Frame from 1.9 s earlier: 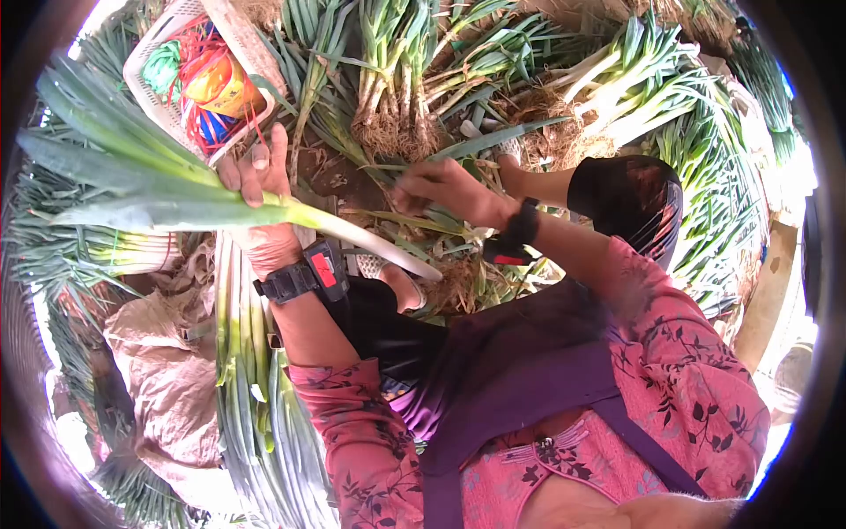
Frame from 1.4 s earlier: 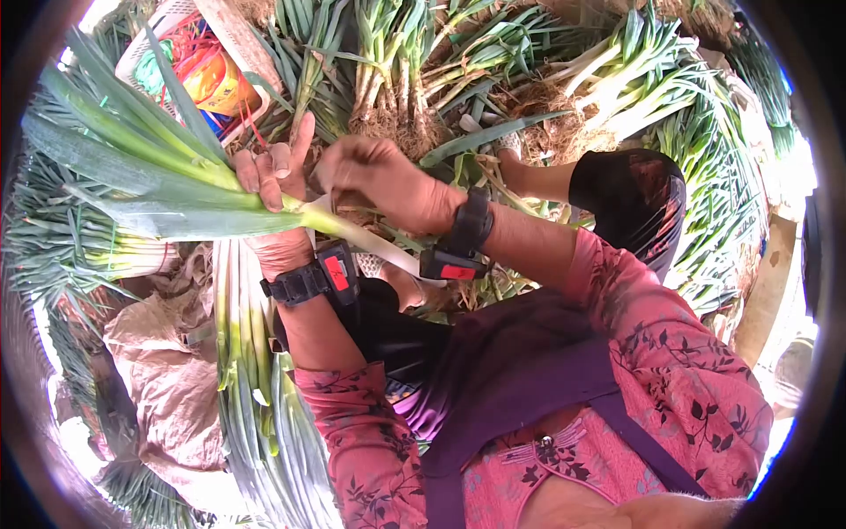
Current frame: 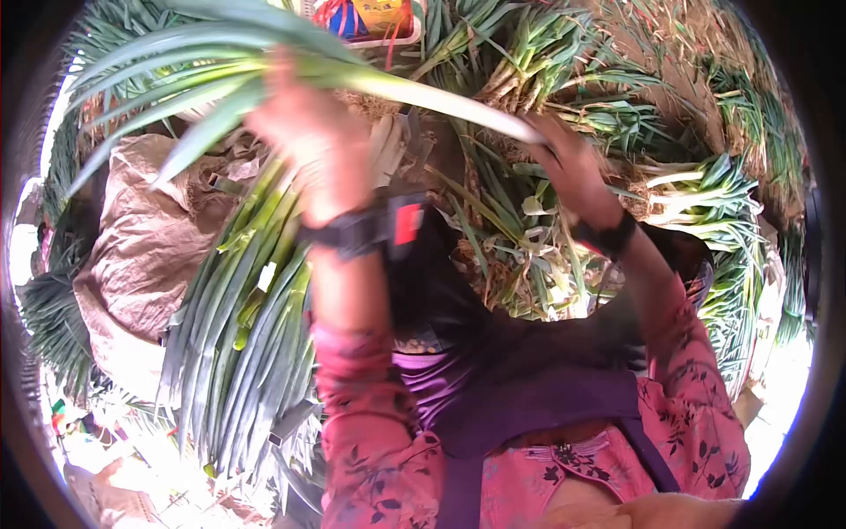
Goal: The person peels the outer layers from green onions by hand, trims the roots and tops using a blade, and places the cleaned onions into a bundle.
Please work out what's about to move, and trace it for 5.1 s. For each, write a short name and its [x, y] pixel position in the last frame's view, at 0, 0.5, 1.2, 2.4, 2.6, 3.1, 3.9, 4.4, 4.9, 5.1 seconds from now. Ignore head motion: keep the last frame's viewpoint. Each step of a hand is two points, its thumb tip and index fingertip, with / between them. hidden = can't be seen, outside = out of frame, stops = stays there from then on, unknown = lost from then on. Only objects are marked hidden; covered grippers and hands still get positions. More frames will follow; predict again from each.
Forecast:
green onion with fanned leaves: [344, 75] [306, 231] [305, 225] [321, 215] hidden hidden hidden hidden hidden hidden
long green onion: hidden hidden hidden hidden hidden [543, 80] [597, 135] [543, 166] [530, 141] [533, 114]
left hand: [280, 52]/[275, 55] [281, 327]/[291, 306] [296, 267]/[291, 229] [297, 254]/[311, 221] [304, 253]/[312, 221] [304, 262]/[297, 233] [529, 114]/[523, 107] [560, 189]/[551, 172] [630, 307]/[635, 282] [645, 197]/[626, 184]
right hand: [526, 145]/[522, 115] [351, 143]/[337, 143] [360, 144]/[353, 141] [427, 155]/[417, 148] [516, 131]/[514, 131] [522, 106]/[523, 115] [582, 185]/[581, 206] [534, 237]/[532, 206] [539, 204]/[533, 202] [539, 193]/[540, 186]

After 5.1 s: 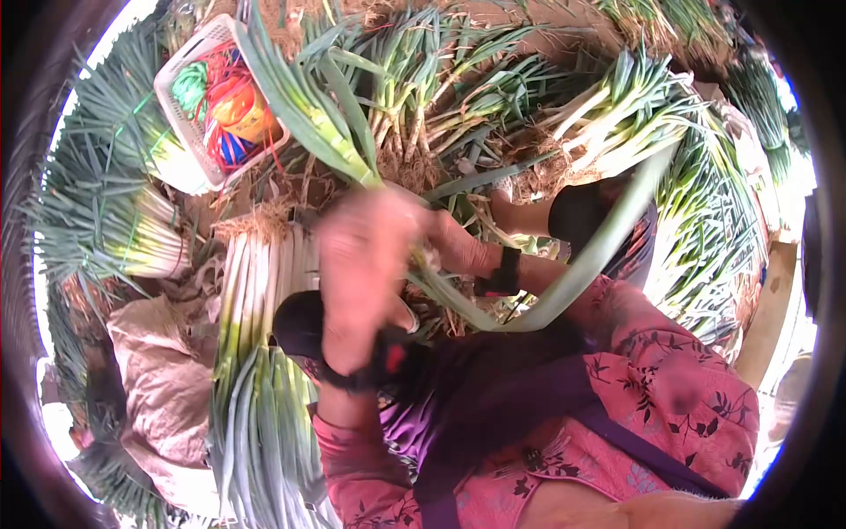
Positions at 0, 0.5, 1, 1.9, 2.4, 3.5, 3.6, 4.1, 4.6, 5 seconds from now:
long green onion: [364, 175] [335, 195] [341, 193] [321, 194] [293, 183] [274, 215] [275, 213] [279, 208] [247, 215] [249, 205]
left hand: [417, 224]/[411, 216] [295, 159]/[308, 149] [305, 155]/[330, 147] [272, 160]/[290, 144] [254, 167]/[267, 158] [249, 176]/[244, 178] [252, 175]/[252, 178] [257, 178]/[254, 182] [223, 190]/[228, 193] [200, 198]/[224, 182]
right hand: [404, 237]/[404, 228] [370, 214]/[360, 203] [367, 217]/[360, 212] [367, 240]/[369, 221] [370, 182]/[373, 182] [405, 278]/[397, 271] [406, 276]/[399, 271] [399, 270]/[401, 256] [466, 316]/[483, 316] [427, 228]/[419, 205]

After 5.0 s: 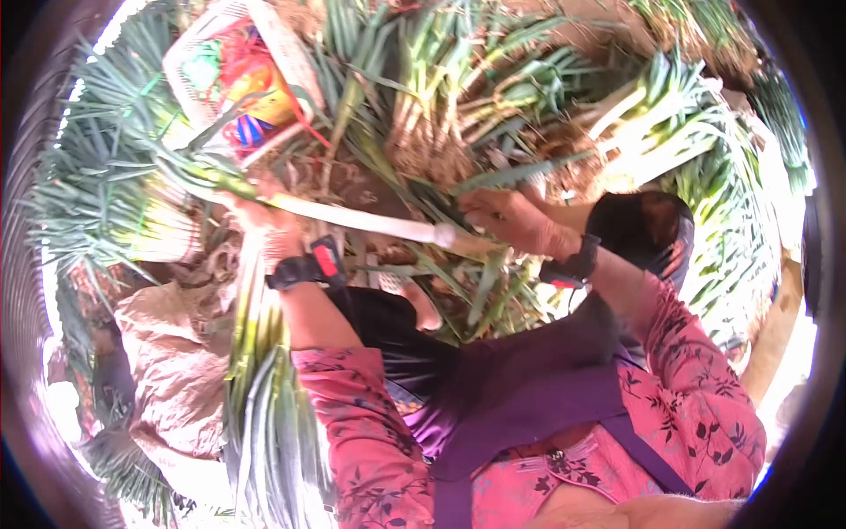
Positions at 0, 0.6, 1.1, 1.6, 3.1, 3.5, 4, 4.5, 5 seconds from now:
long green onion: [271, 198] [350, 195] [191, 377] [279, 342] hidden hidden hidden hidden hidden
green onion with curved stalk: hidden hidden hidden hidden [418, 98] [416, 131] [495, 141] [607, 150] [490, 134]
slender green onion: hidden hidden hidden hidden hidden [407, 136] [482, 153] [436, 167] [409, 182]
left hand: [214, 190]/[242, 172] [290, 153]/[304, 154] [163, 436]/[159, 409] [288, 383]/[281, 373] [303, 350]/[277, 339] [295, 359]/[278, 349] [441, 266]/[436, 242] [463, 210]/[455, 203] [423, 118]/[452, 88]
right hand: [471, 233]/[462, 207] [451, 229]/[437, 225] [242, 284]/[221, 286] [304, 267]/[293, 275] [407, 133]/[409, 132] [421, 176]/[422, 180] [513, 186]/[510, 193] [676, 258]/[643, 245] [616, 285]/[601, 271]

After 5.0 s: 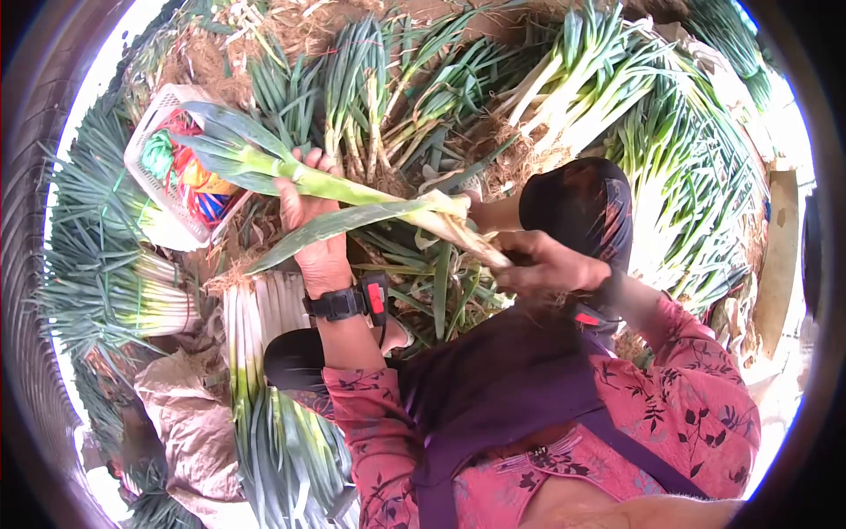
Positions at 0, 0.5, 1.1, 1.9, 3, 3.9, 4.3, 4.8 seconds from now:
green onion with curved stalk: [324, 185] [272, 107] [246, 221] [215, 275] [211, 299] [214, 301] [234, 294] [214, 297]
slender green onion: [341, 219] [326, 236] stops
left hand: [275, 191]/[304, 152] [396, 240]/[407, 248] [212, 216]/[246, 182] [164, 290]/[185, 254] [157, 331]/[174, 301] [171, 305]/[183, 280] [183, 299]/[199, 279] [171, 299]/[180, 279]
right hand: [500, 276]/[487, 265] [394, 234]/[400, 240] [366, 278]/[360, 259] [484, 254]/[484, 242] [463, 265]/[469, 258] [378, 312]/[384, 304] [379, 289]/[377, 279] [461, 268]/[462, 254]

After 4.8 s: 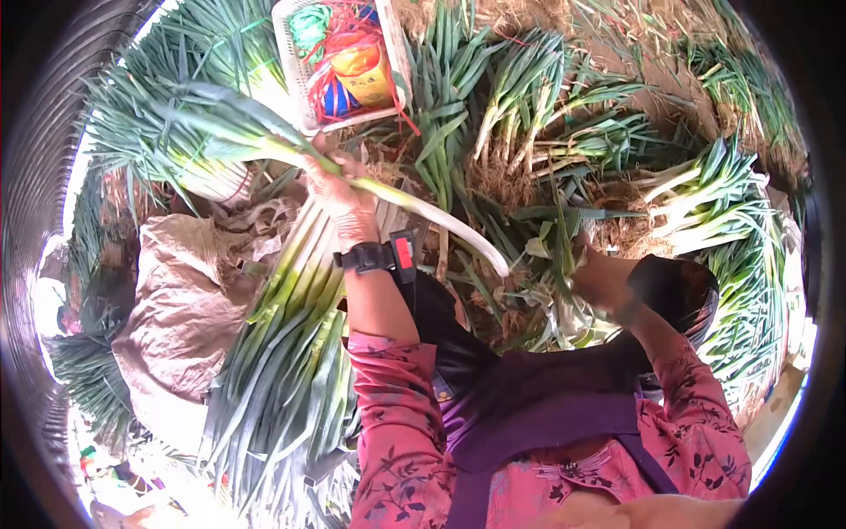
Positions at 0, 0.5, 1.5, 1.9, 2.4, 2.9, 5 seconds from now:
green onion with curved stalk: [350, 181] [276, 193] [325, 304] [332, 302] [332, 286] hidden hidden
thick green onion: hidden hidden hidden hidden hidden [542, 92] [612, 178]
left hand: [298, 152]/[321, 138] [227, 201]/[248, 176] [307, 340]/[296, 331] [319, 329]/[311, 318] [337, 326]/[303, 303] [505, 177]/[505, 152] [510, 260]/[503, 253]
right hand: [572, 295]/[577, 283] [475, 210]/[483, 194] [344, 258]/[348, 254] [347, 245]/[352, 242] [345, 241]/[348, 238] [505, 166]/[502, 173] [582, 254]/[567, 250]

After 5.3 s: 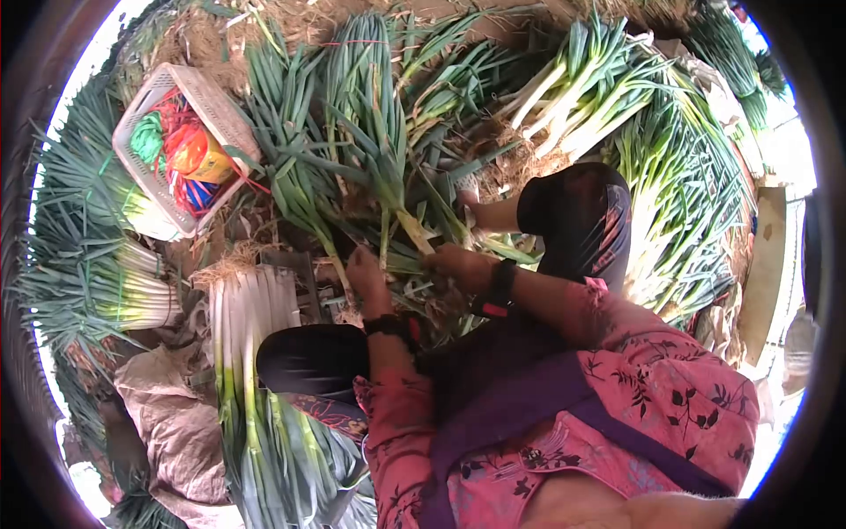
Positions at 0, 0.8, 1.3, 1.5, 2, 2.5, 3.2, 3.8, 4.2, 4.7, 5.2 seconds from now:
thick green onion: [402, 214] [331, 205] [335, 215] [342, 221] [315, 182] [309, 203] [312, 172] [256, 189] [221, 271] [222, 284] [201, 295]
left hand: [364, 247]/[364, 244] [329, 200]/[304, 197] [319, 205]/[308, 210] [320, 206]/[309, 211] [324, 214]/[305, 207] [329, 212]/[309, 197] [328, 223]/[343, 193] [364, 232]/[375, 229] [197, 288]/[234, 238] [188, 289]/[221, 269] [159, 300]/[192, 278]
right hand: [427, 280]/[427, 275] [431, 286]/[432, 276] [433, 268]/[431, 247] [414, 296]/[400, 288] [410, 282]/[405, 264] [394, 308]/[391, 299] [432, 294]/[428, 303] [398, 294]/[386, 272] [351, 307]/[349, 279] [358, 242]/[356, 256] [458, 294]/[462, 278]

